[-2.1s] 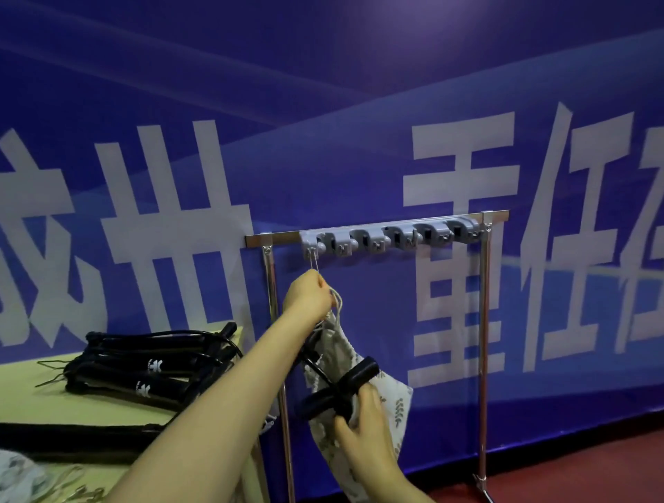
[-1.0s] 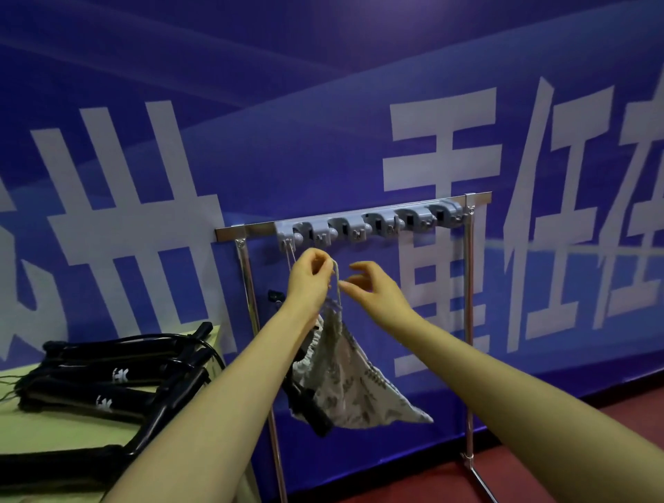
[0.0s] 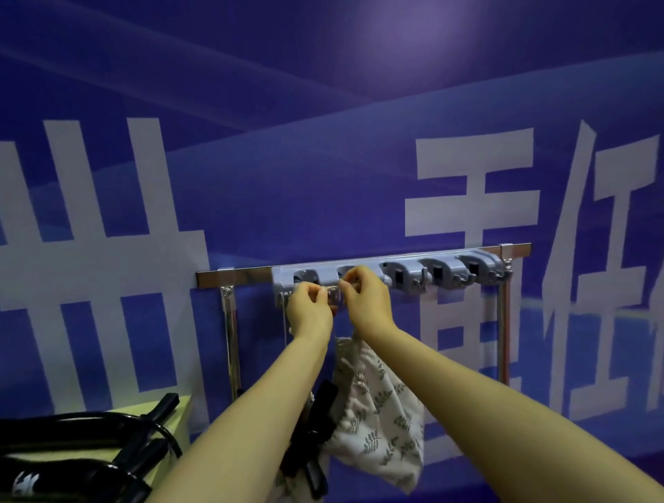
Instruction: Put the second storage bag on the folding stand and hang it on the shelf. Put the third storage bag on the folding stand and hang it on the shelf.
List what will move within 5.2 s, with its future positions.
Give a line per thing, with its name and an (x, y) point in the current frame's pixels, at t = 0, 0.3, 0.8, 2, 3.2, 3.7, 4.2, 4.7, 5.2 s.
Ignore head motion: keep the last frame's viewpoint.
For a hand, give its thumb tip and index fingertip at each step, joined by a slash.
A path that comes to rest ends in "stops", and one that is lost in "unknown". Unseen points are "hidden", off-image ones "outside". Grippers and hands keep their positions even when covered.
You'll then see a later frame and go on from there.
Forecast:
leaf-print drawstring bag: (376, 420) (356, 414) (332, 481) stops
black hand pump: (316, 420) (338, 448) (330, 468) stops
left hand: (318, 289)/(325, 290) (323, 300)/(329, 302) (252, 340)/(264, 347) outside unknown
right hand: (343, 279)/(342, 282) (338, 303)/(334, 307) (272, 321)/(273, 326) outside unknown

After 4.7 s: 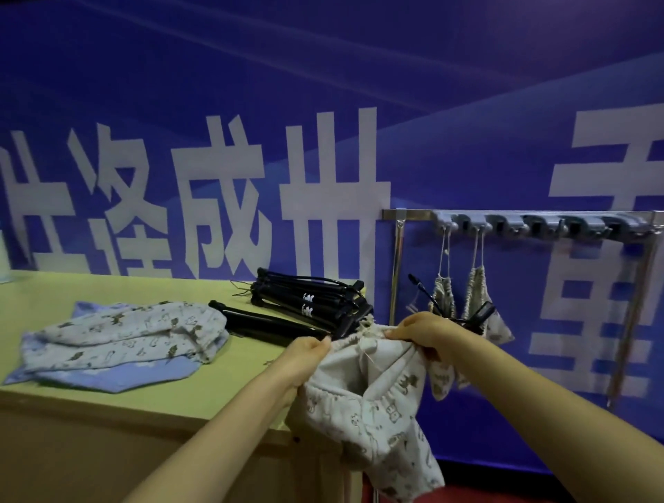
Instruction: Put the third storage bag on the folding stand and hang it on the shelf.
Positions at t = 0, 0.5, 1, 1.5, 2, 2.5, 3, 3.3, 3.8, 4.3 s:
animal-print drawstring bag: (371, 410) (339, 431) (334, 440) (327, 440) (340, 429) (350, 430) (344, 420) (337, 404) (335, 386) (334, 384)
small metal inflation needle: (279, 362) (279, 362) (279, 362) (285, 361) (315, 322) hidden hidden hidden hidden hidden
left hand: (333, 335)/(334, 359) (294, 376)/(292, 400) (277, 371)/(284, 388) (276, 371)/(282, 387) (299, 338)/(310, 355) (321, 317)/(324, 341) (298, 335)/(304, 357) (288, 323)/(298, 338) (287, 310)/(297, 319) (287, 315)/(297, 326)
right hand: (383, 334)/(391, 346) (310, 343)/(318, 343) (308, 358)/(300, 357) (306, 359)/(294, 347) (318, 325)/(309, 322) (322, 378)/(331, 378) (351, 392)/(348, 383) (320, 294)/(317, 301) (336, 311)/(328, 313) (325, 306)/(325, 298)

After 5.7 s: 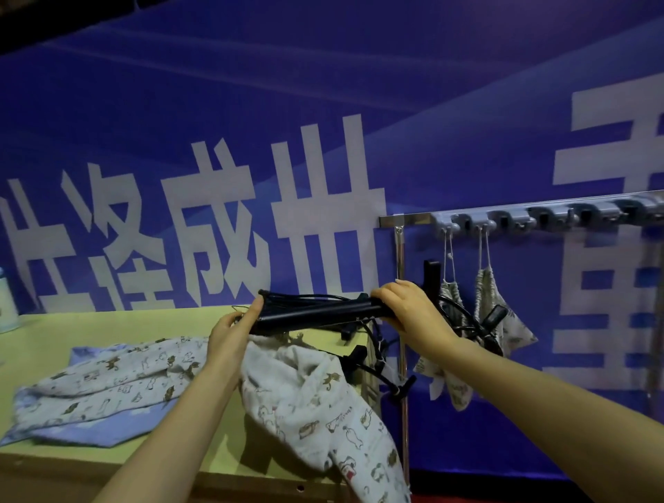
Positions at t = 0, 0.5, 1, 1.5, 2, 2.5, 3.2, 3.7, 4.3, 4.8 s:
animal-print drawstring bag: (320, 410) (328, 411) (344, 413) (378, 411) (403, 394) (426, 412) (442, 418) (443, 414) (437, 408) (518, 418)
black hand pump: (337, 312) (345, 294) (370, 271) (439, 248) (403, 283) (410, 304) (418, 319) (422, 324) (427, 329) (501, 352)
left hand: (266, 293)/(264, 316) (275, 304)/(279, 323) (303, 291)/(306, 303) (338, 310)/(346, 304) (379, 282)/(391, 270) (395, 257)/(393, 263) (399, 270)/(409, 279) (408, 281)/(420, 293) (408, 298)/(440, 315) (488, 305)/(481, 317)
right hand: (380, 313)/(372, 296) (393, 290)/(383, 263) (375, 252)/(388, 256) (419, 238)/(434, 234) (385, 309)/(401, 288) (402, 341)/(409, 318) (440, 286)/(433, 305) (472, 269)/(454, 287) (476, 248)/(456, 257) (503, 252)/(497, 245)

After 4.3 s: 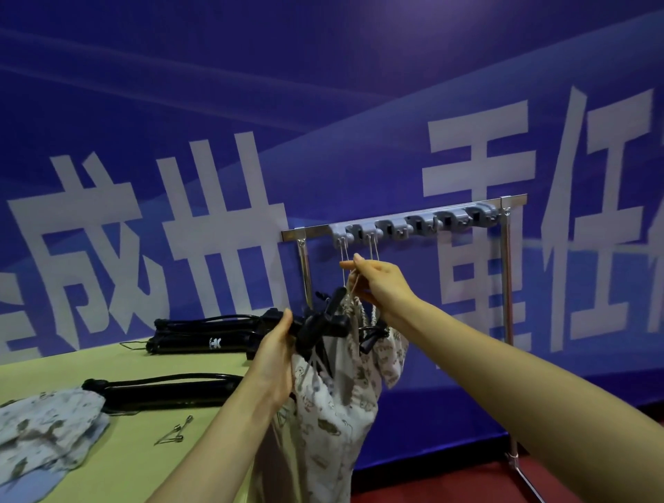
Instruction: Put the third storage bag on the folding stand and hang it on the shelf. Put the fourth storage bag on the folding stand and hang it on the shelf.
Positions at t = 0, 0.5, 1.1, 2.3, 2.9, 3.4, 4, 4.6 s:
animal-print drawstring bag: (334, 410) (406, 400) (441, 330) (410, 332) stops
black hand pump: (316, 337) (383, 347) (408, 297) (423, 317) stops
animal-print drawstring bag: (47, 427) (47, 427) (47, 427) (47, 427) (47, 427) outside outside (17, 310)
small metal inflation needle: (171, 438) (171, 438) (171, 438) (171, 438) (171, 438) (171, 438) (171, 429) (181, 338)
left hand: (296, 310)/(325, 322) (371, 306)/(369, 317) (402, 269)/(402, 282) (346, 301)/(352, 298) (77, 435)/(65, 440) (96, 430)/(54, 451) (51, 423)/(55, 446) (52, 250)/(76, 246)
right hand: (355, 257)/(340, 267) (379, 258)/(373, 253) (405, 227)/(401, 224) (349, 231)/(348, 236) (165, 419)/(164, 405) (174, 432)/(181, 418) (177, 421)/(173, 413) (183, 337)/(168, 343)

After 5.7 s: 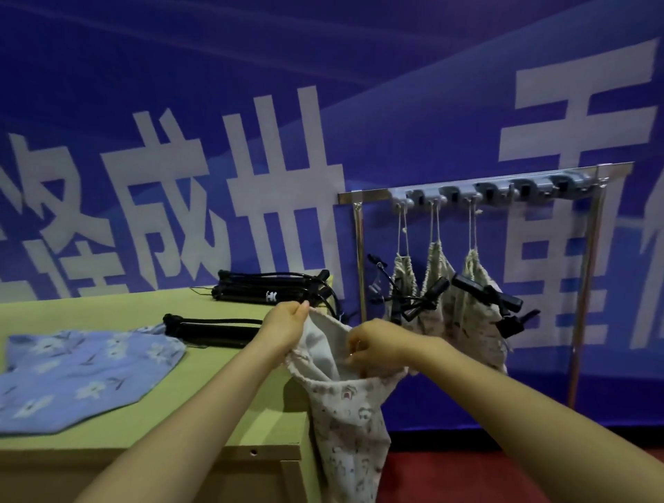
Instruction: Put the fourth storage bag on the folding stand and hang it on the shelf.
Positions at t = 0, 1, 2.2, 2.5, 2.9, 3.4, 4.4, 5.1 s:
animal-print drawstring bag: (344, 399) (296, 353) (293, 364) (294, 370) (299, 372) (324, 376) (410, 373) (430, 352)
black hand pump: (265, 295) (266, 288) (291, 250) (298, 280) (332, 268) (358, 289) (398, 272) (365, 256)
left hand: (304, 301)/(303, 325) (262, 292)/(272, 305) (234, 272)/(229, 288) (232, 257)/(241, 291) (276, 282)/(283, 277) (288, 276)/(294, 272) (397, 280)/(398, 257) (374, 254)/(380, 252)
right hand: (349, 360)/(354, 359) (273, 296)/(281, 288) (314, 267)/(316, 251) (339, 290)/(332, 266) (376, 282)/(361, 272) (403, 267)/(391, 258) (392, 255)/(388, 258) (407, 270)/(413, 247)

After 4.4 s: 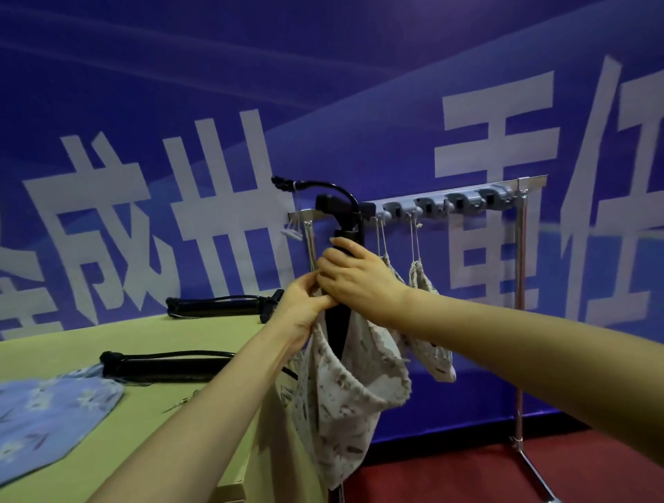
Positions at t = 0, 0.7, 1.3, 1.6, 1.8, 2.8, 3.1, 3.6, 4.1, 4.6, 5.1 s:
animal-print drawstring bag: (348, 394) (369, 371) (355, 367) (368, 370) (359, 379) (349, 378) (338, 376) (370, 393) (476, 406) (507, 354) (492, 301)
black hand pump: (342, 290) (312, 275) (303, 318) (313, 326) (312, 333) (310, 319) (287, 313) (321, 333) (421, 360) (475, 305) (447, 256)
left hand: (338, 300)/(339, 277) (316, 275)/(322, 273) (295, 284)/(299, 284) (307, 291)/(302, 289) (304, 284)/(288, 284) (302, 282)/(283, 280) (291, 292)/(265, 289) (338, 318)/(308, 320) (410, 326)/(428, 337) (468, 271)/(485, 281) (435, 227)/(451, 239)
right hand: (330, 276)/(329, 278) (349, 288)/(355, 265) (340, 263)/(336, 278) (339, 263)/(337, 277) (353, 300)/(352, 301) (386, 339)/(395, 336) (415, 320)/(418, 321) (373, 257)/(365, 263) (440, 265)/(434, 276) (458, 231)/(461, 237) (435, 203)/(433, 207)

